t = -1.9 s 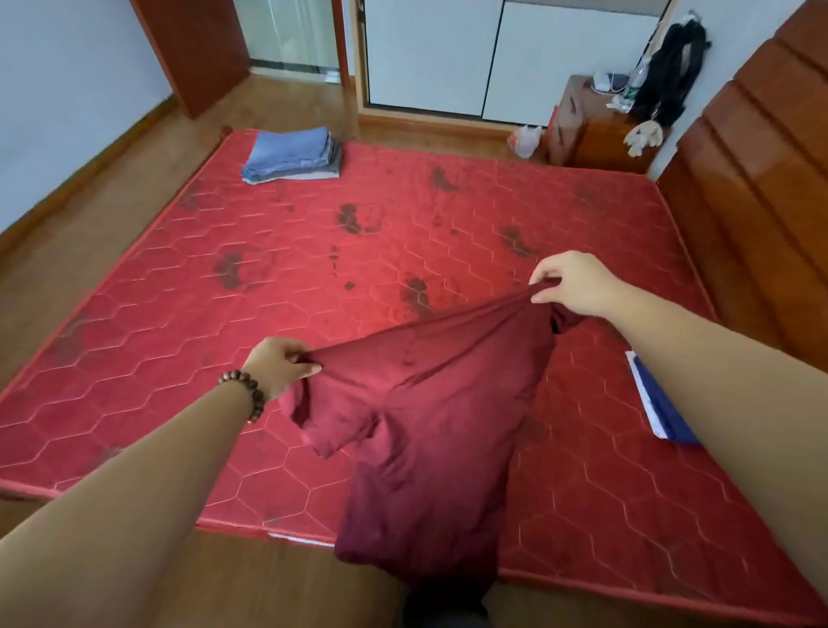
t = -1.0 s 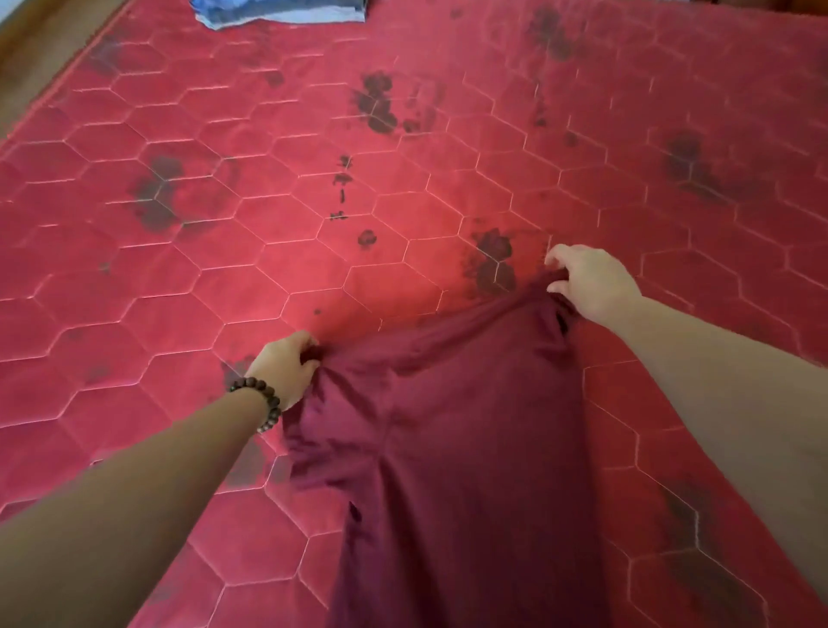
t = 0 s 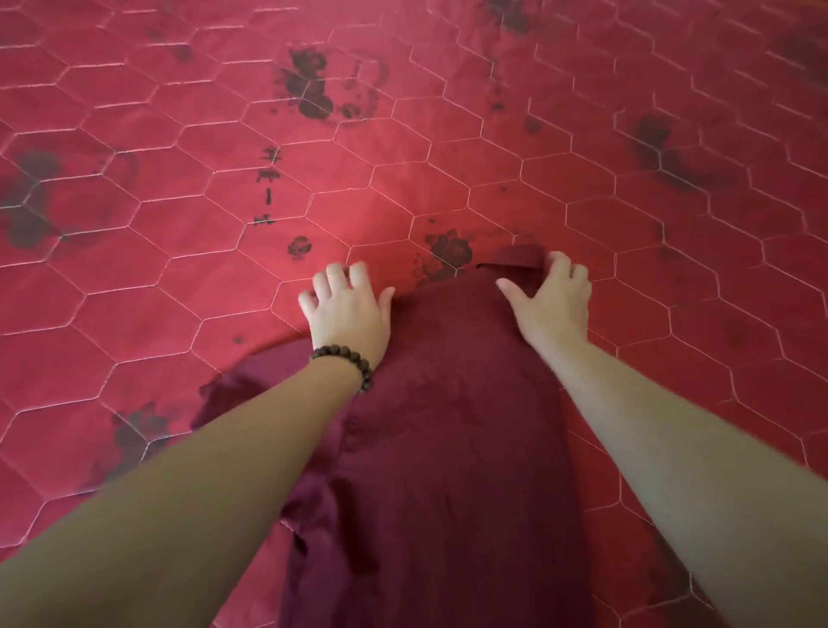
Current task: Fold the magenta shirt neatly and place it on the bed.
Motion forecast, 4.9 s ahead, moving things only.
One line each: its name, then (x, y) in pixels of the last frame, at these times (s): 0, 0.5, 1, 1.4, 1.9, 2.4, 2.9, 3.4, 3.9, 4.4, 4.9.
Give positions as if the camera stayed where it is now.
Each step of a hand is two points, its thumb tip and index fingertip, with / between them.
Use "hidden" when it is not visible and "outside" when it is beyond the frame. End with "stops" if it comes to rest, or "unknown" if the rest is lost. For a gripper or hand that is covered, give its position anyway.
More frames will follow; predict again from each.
magenta shirt: (440, 453) (439, 467) (439, 467) (439, 467) (439, 467) (439, 467) (439, 467) (439, 467) (459, 473) (481, 505) (469, 515)
left hand: (384, 289)/(356, 277) (441, 388)/(423, 339) (422, 553)/(429, 519) (312, 604)/(289, 542) outside outside (259, 584)/(206, 526) (246, 495)/(242, 459) (267, 468)/(215, 454) (334, 543)/(327, 505) (341, 526)/(306, 464)
right hand: (506, 281)/(546, 263) (458, 369)/(475, 328) (450, 549)/(451, 500) outside/(570, 625) outside outside (354, 591)/(357, 527) (251, 407)/(228, 363) (264, 382)/(256, 374) (418, 386)/(384, 392) (414, 440)/(414, 434)

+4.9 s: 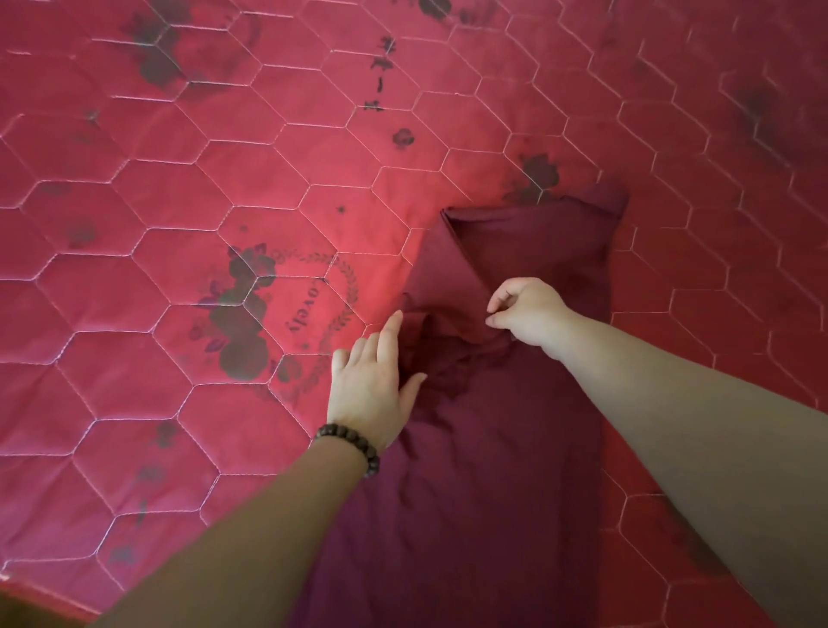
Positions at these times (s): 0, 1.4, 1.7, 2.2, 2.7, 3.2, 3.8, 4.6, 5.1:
magenta shirt: (492, 421) (498, 407) (495, 398) (491, 411) (490, 413) (471, 431) (471, 431) (471, 431) (461, 443)
left hand: (417, 373)/(394, 318) (413, 380)/(424, 347) (405, 384)/(417, 349) (406, 392)/(415, 347) (368, 368)/(371, 369) (403, 416)/(409, 358) (391, 512)/(387, 446) outside outside
right hand: (484, 323)/(488, 315) (438, 247)/(459, 255) (420, 225)/(433, 227) (466, 269)/(488, 260) (423, 291)/(404, 259) (443, 343)/(451, 301) (438, 531)/(464, 481) outside outside

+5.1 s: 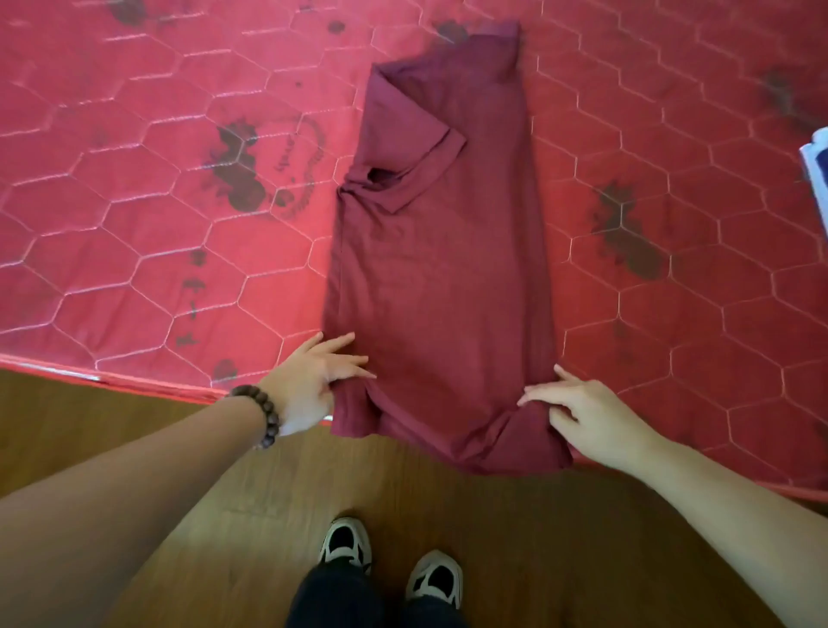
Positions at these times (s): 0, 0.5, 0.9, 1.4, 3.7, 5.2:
magenta shirt: (442, 265) (446, 225) (450, 227) (448, 218) (450, 198) (443, 156)
left hand: (324, 384)/(377, 360) (363, 211)/(361, 233) (369, 230)/(352, 237) (373, 218)/(360, 218) (372, 165)/(374, 184) (350, 118)/(328, 124)
right hand: (550, 404)/(515, 399) (508, 222)/(515, 248) (525, 225)/(522, 227) (508, 231)/(511, 226) (513, 179)/(520, 203) (537, 113)/(552, 118)

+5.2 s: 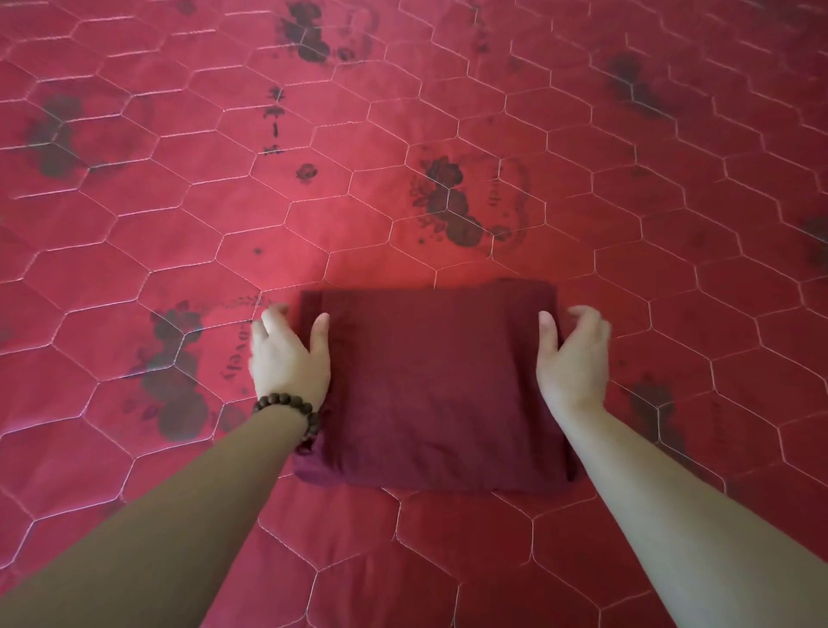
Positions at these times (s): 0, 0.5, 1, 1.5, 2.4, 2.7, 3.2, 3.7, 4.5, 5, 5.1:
magenta shirt: (433, 386) (444, 369) (444, 369) (437, 370) (571, 489) (459, 462) (449, 440) (402, 388) (446, 428) (453, 446) (453, 446)
left hand: (316, 317)/(288, 317) (422, 385)/(413, 332) (579, 449)/(534, 379) (500, 438)/(499, 364) (364, 349)/(404, 345) (352, 323)/(357, 332) (376, 347)/(362, 339) (316, 374)/(255, 352) (385, 476)/(361, 491) (370, 464)/(339, 426) (424, 454)/(411, 396)
right hand: (552, 314)/(569, 310) (468, 352)/(476, 310) (592, 319)/(521, 288) (529, 327)/(492, 318) (668, 347)/(638, 344) (506, 288)/(510, 290) (488, 330)/(496, 317) (422, 339)/(456, 278) (527, 406)/(586, 368) (529, 433)/(547, 397) (473, 445)/(474, 398)

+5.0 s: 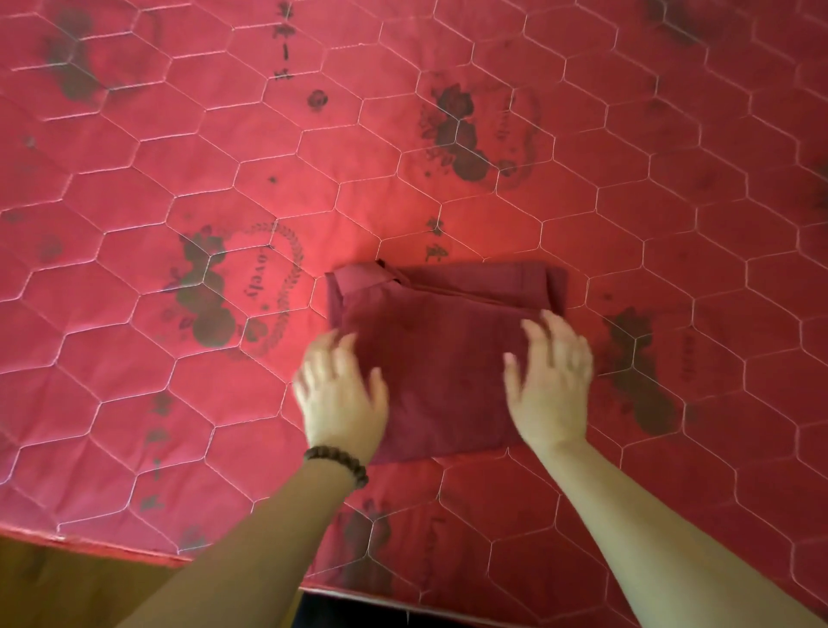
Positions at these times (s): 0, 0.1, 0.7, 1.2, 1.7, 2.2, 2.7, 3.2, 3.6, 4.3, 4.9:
magenta shirt: (442, 360) (442, 360) (442, 360) (450, 370) (553, 379) outside outside outside outside (774, 373) (785, 369)
left hand: (374, 371)/(348, 338) (421, 366)/(411, 317) (397, 342)/(389, 300) (390, 364)/(369, 301) (479, 363)/(479, 306) outside outside outside outside (699, 403)/(635, 382) (717, 409)/(675, 395)
right hand: (513, 351)/(532, 322) (463, 361)/(468, 321) (481, 350)/(493, 309) (519, 359)/(540, 301) (640, 378)/(619, 349) outside outside outside outside outside outside

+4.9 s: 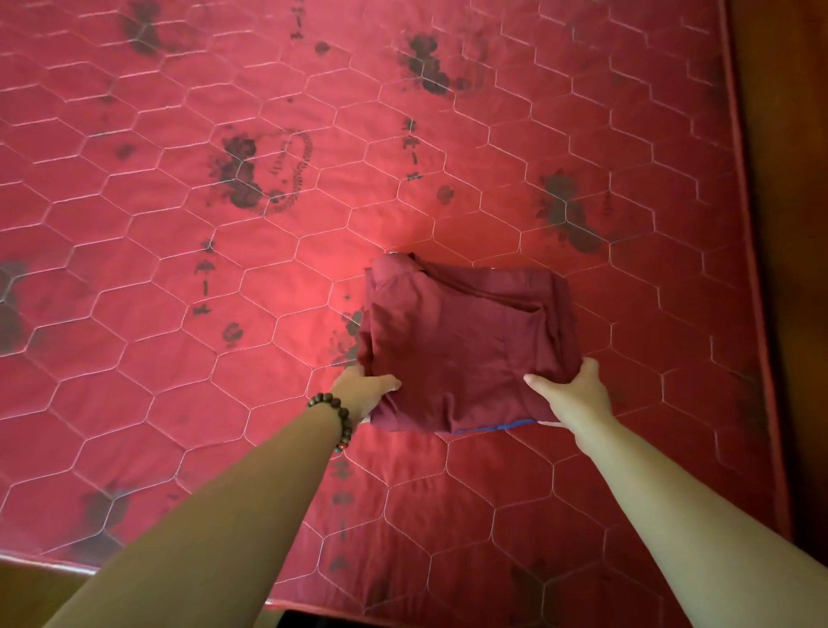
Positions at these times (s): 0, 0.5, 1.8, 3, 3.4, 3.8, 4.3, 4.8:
magenta shirt: (463, 347) (462, 347) (461, 321) (468, 339) (467, 337) (466, 362) (441, 403) (231, 466)
stack of folded blue and white clothes: (492, 426) (483, 428) (458, 408) (458, 408) (444, 433) (429, 459) (410, 491) (225, 621)
left hand: (401, 384)/(388, 377) (410, 361)/(390, 358) (398, 362)/(407, 322) (436, 330)/(425, 283) (427, 337)/(388, 282) (420, 376)/(404, 309) (389, 404)/(379, 352) (163, 523)/(110, 471)
right hand: (524, 375)/(563, 367) (523, 378)/(546, 382) (537, 361)/(542, 325) (499, 336)/(513, 297) (507, 341)/(553, 293) (512, 372)/(548, 312) (495, 404)/(496, 370) (296, 428)/(273, 390)

